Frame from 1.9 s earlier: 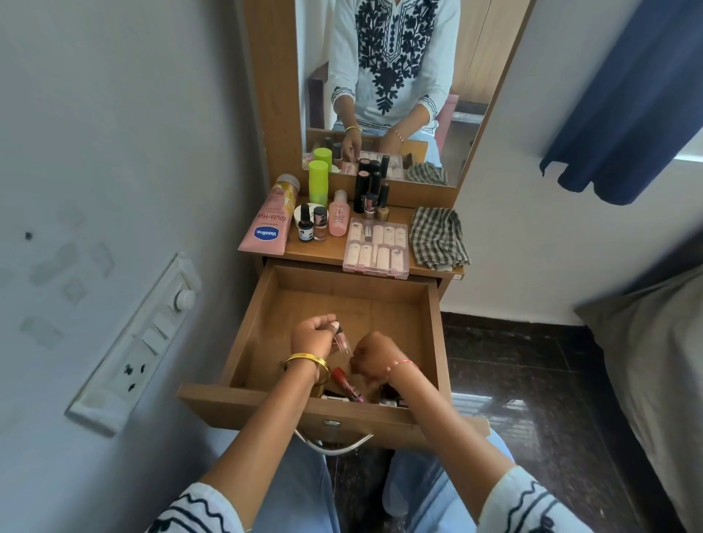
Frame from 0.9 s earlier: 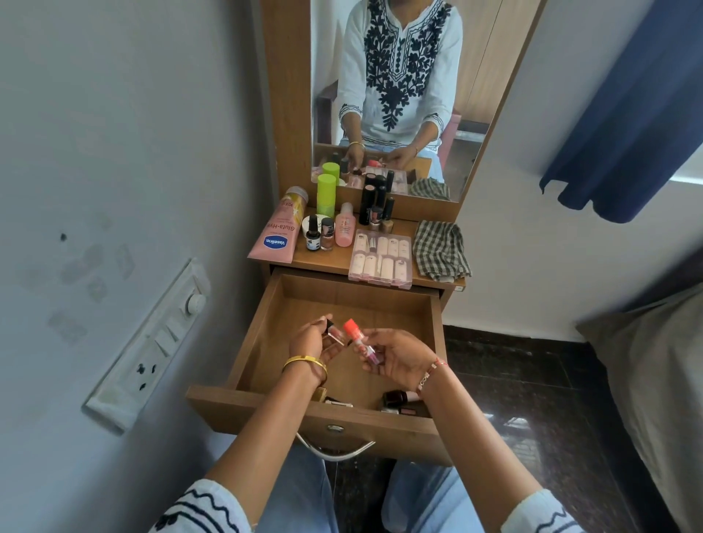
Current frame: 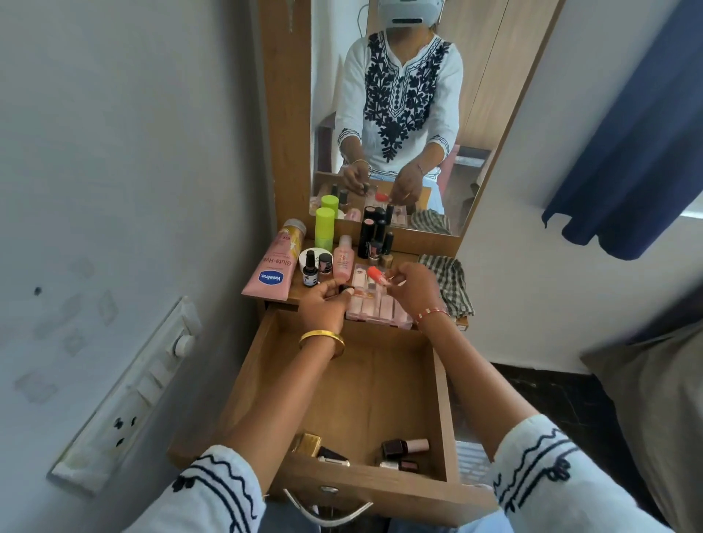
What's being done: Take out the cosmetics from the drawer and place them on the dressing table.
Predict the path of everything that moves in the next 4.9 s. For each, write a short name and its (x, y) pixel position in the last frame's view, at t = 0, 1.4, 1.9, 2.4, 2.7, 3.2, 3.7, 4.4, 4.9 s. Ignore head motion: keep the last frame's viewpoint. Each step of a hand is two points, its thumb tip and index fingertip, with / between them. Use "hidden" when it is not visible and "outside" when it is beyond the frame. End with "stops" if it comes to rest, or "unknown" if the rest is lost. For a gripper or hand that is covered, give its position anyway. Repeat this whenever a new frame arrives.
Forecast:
peach lip gloss with black cap: (345, 290) (372, 275) stops
pink lip balm with orange-red cap: (381, 278) (372, 262) stops
yellow nail polish with black cap: (315, 448) (315, 448) (315, 448) (315, 448) (315, 448) (348, 395) (337, 377) (335, 380) (311, 302)
dark nail polish with pale pink cap: (404, 447) (404, 447) (404, 447) (404, 447) (404, 447) (404, 447) (404, 447) (367, 427) (341, 303)
left hand: (350, 291)/(343, 279) (363, 275)/(364, 261) (357, 284)/(354, 270) (316, 355)/(325, 349) (314, 363)/(326, 359) (342, 386)/(349, 377) (344, 385)/(341, 375) (343, 387)/(339, 374) (321, 307)/(311, 295)
right hand: (388, 284)/(385, 276) (391, 268)/(391, 261) (388, 269)/(387, 261) (341, 439)/(341, 443) (332, 443)/(348, 458) (348, 385)/(356, 383) (398, 411)/(393, 403) (373, 423)/(368, 409) (352, 296)/(349, 283)

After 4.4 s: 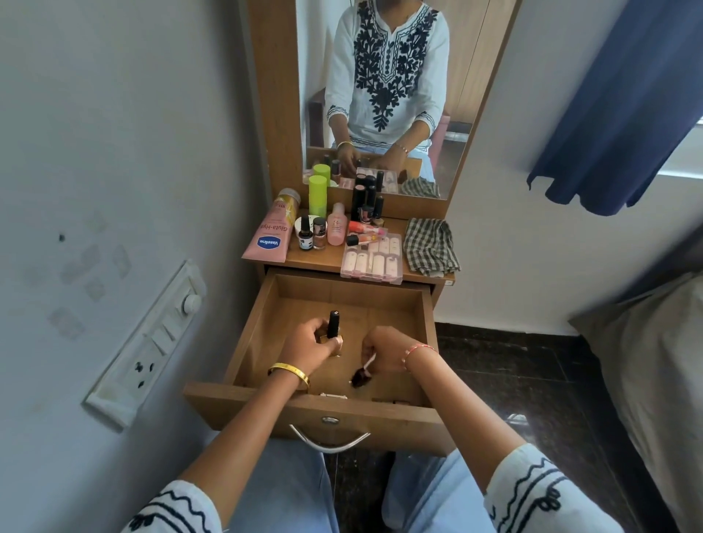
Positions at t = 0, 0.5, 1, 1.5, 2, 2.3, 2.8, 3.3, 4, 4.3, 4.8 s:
yellow nail polish with black cap: (333, 332) (307, 260) (319, 236) (325, 236) (323, 236) stops
dark nail polish with pale pink cap: (364, 373) (335, 259) (339, 242) (340, 239) stops
silver nail polish with black cap: (392, 401) (392, 401) (392, 401) (392, 401) (392, 401) (392, 401) (377, 389) (361, 377) (339, 339) (340, 333) (340, 331)
left hand: (340, 337)/(335, 327) (317, 264)/(306, 254) (325, 244)/(317, 232) (325, 240)/(317, 225) (319, 234)/(312, 221) (316, 264)/(318, 259) (338, 336)/(343, 340) (340, 348)/(349, 350) (319, 336)/(329, 331) (336, 340)/(338, 333) (334, 337)/(335, 324)
right hand: (368, 368)/(364, 358) (345, 252)/(342, 240) (349, 231)/(339, 220) (351, 226)/(336, 217) (352, 222)/(342, 211) (348, 257)/(348, 260) (400, 398)/(399, 396) (365, 373)/(359, 373) (344, 324)/(348, 325) (338, 329)/(338, 323) (346, 327)/(345, 316)

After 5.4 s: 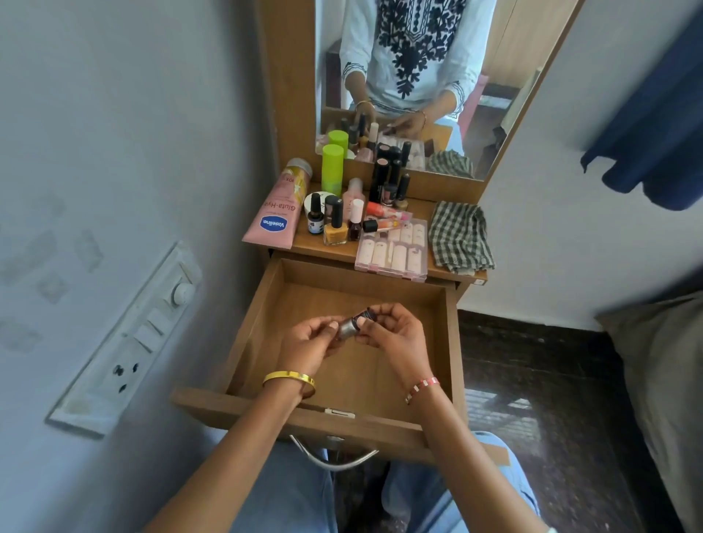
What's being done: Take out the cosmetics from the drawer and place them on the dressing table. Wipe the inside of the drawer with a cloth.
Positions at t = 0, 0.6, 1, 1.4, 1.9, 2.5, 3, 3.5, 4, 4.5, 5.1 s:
silver nail polish with black cap: (355, 324) (423, 201) (421, 191) (416, 198) (420, 202) stops
checkered cloth: (460, 237) (460, 237) (460, 237) (460, 237) (460, 237) (460, 232) (433, 305) (402, 360) (352, 366) (387, 346) (297, 354)
left hand: (333, 325)/(344, 319) (363, 266)/(370, 251) (372, 274)/(378, 256) (375, 274)/(380, 254) (378, 267)/(384, 245) (398, 277)/(402, 252) (394, 290)/(393, 278) (359, 337)/(359, 326) (286, 309)/(295, 304) (260, 304)/(254, 288) (257, 298)/(259, 288)
right hand: (359, 323)/(367, 312) (422, 195)/(430, 188) (423, 186)/(425, 173) (414, 199)/(419, 185) (471, 210)/(477, 205) (457, 233)/(472, 222) (421, 298)/(453, 269) (401, 333)/(421, 315) (357, 361)/(351, 335) (398, 334)/(412, 319) (297, 351)/(299, 327)

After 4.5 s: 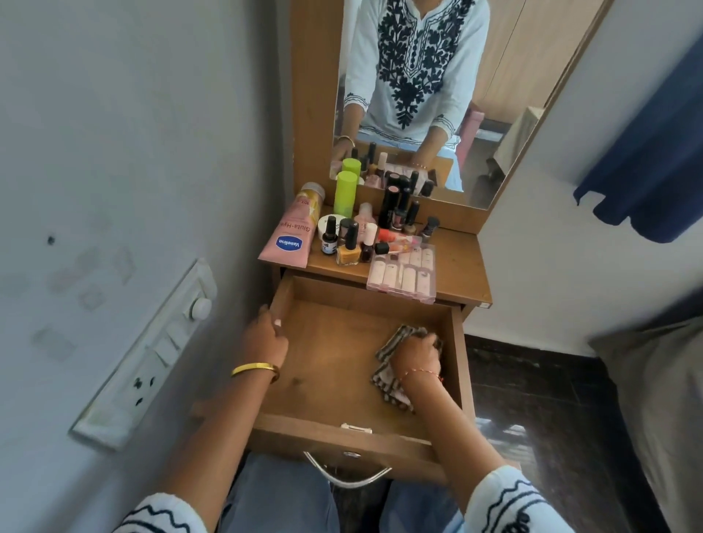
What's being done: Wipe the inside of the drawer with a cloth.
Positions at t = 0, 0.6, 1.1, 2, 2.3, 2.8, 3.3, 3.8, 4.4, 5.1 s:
checkered cloth: (398, 365) (309, 371) (397, 352) (287, 368) (291, 357) (347, 326) (404, 389) (365, 404) (300, 402) (401, 401)
right hand: (405, 354)/(417, 340) (306, 369)/(308, 345) (398, 356)/(404, 343) (286, 390)/(280, 367) (293, 361)/(283, 342) (343, 332)/(334, 317) (411, 360)/(412, 331) (362, 373)/(380, 342) (296, 405)/(278, 393) (407, 380)/(399, 351)

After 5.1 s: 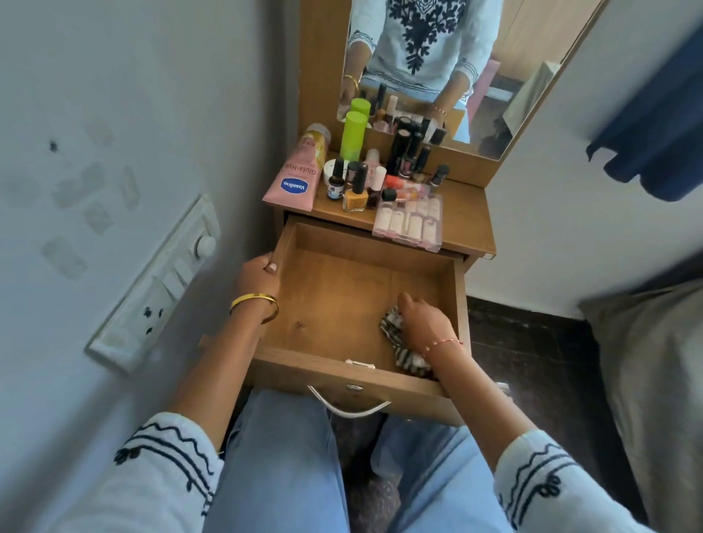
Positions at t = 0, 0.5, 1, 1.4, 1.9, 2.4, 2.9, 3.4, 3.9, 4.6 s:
checkered cloth: (403, 343) (394, 357) (343, 320) (393, 352) (286, 330) (296, 285) (297, 276) (287, 333) (391, 362) (362, 357)
left hand: (268, 265)/(273, 253) (267, 266)/(270, 253) (268, 266)/(271, 253) (268, 268)/(270, 253) (268, 266)/(275, 254) (270, 266)/(277, 255) (266, 268)/(271, 256) (265, 268)/(271, 255) (267, 267)/(267, 253) (289, 275)/(291, 244)
right hand: (407, 327)/(401, 300) (390, 348)/(398, 312) (359, 298)/(348, 286) (396, 343)/(400, 310) (294, 319)/(283, 315) (291, 282)/(293, 260) (302, 268)/(303, 260) (281, 341)/(271, 317) (395, 362)/(369, 348) (357, 362)/(341, 352)

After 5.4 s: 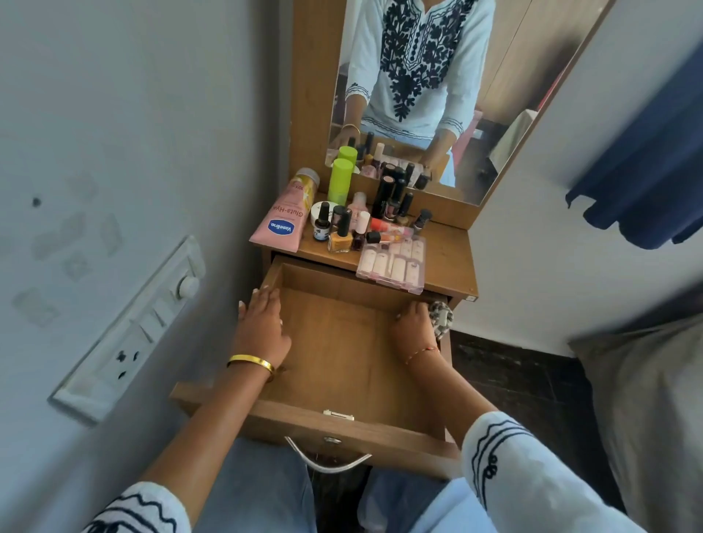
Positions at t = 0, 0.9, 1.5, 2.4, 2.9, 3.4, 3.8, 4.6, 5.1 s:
checkered cloth: (438, 319) (440, 321) (404, 421) (294, 365) (396, 314) (317, 286) (290, 295) (287, 299) (353, 312)
left hand: (276, 320)/(271, 280) (273, 316)/(270, 279) (257, 304)/(262, 277) (253, 307)/(258, 289) (256, 303)/(246, 279) (253, 306)/(253, 284) (253, 307)/(255, 285) (253, 304)/(254, 283) (253, 301)/(253, 280)
right hand: (404, 326)/(408, 323) (404, 323)/(405, 322) (389, 415)/(399, 415) (295, 372)/(283, 353) (405, 315)/(424, 324) (310, 294)/(331, 275) (286, 308)/(282, 287) (288, 315)/(282, 292) (363, 318)/(363, 301)

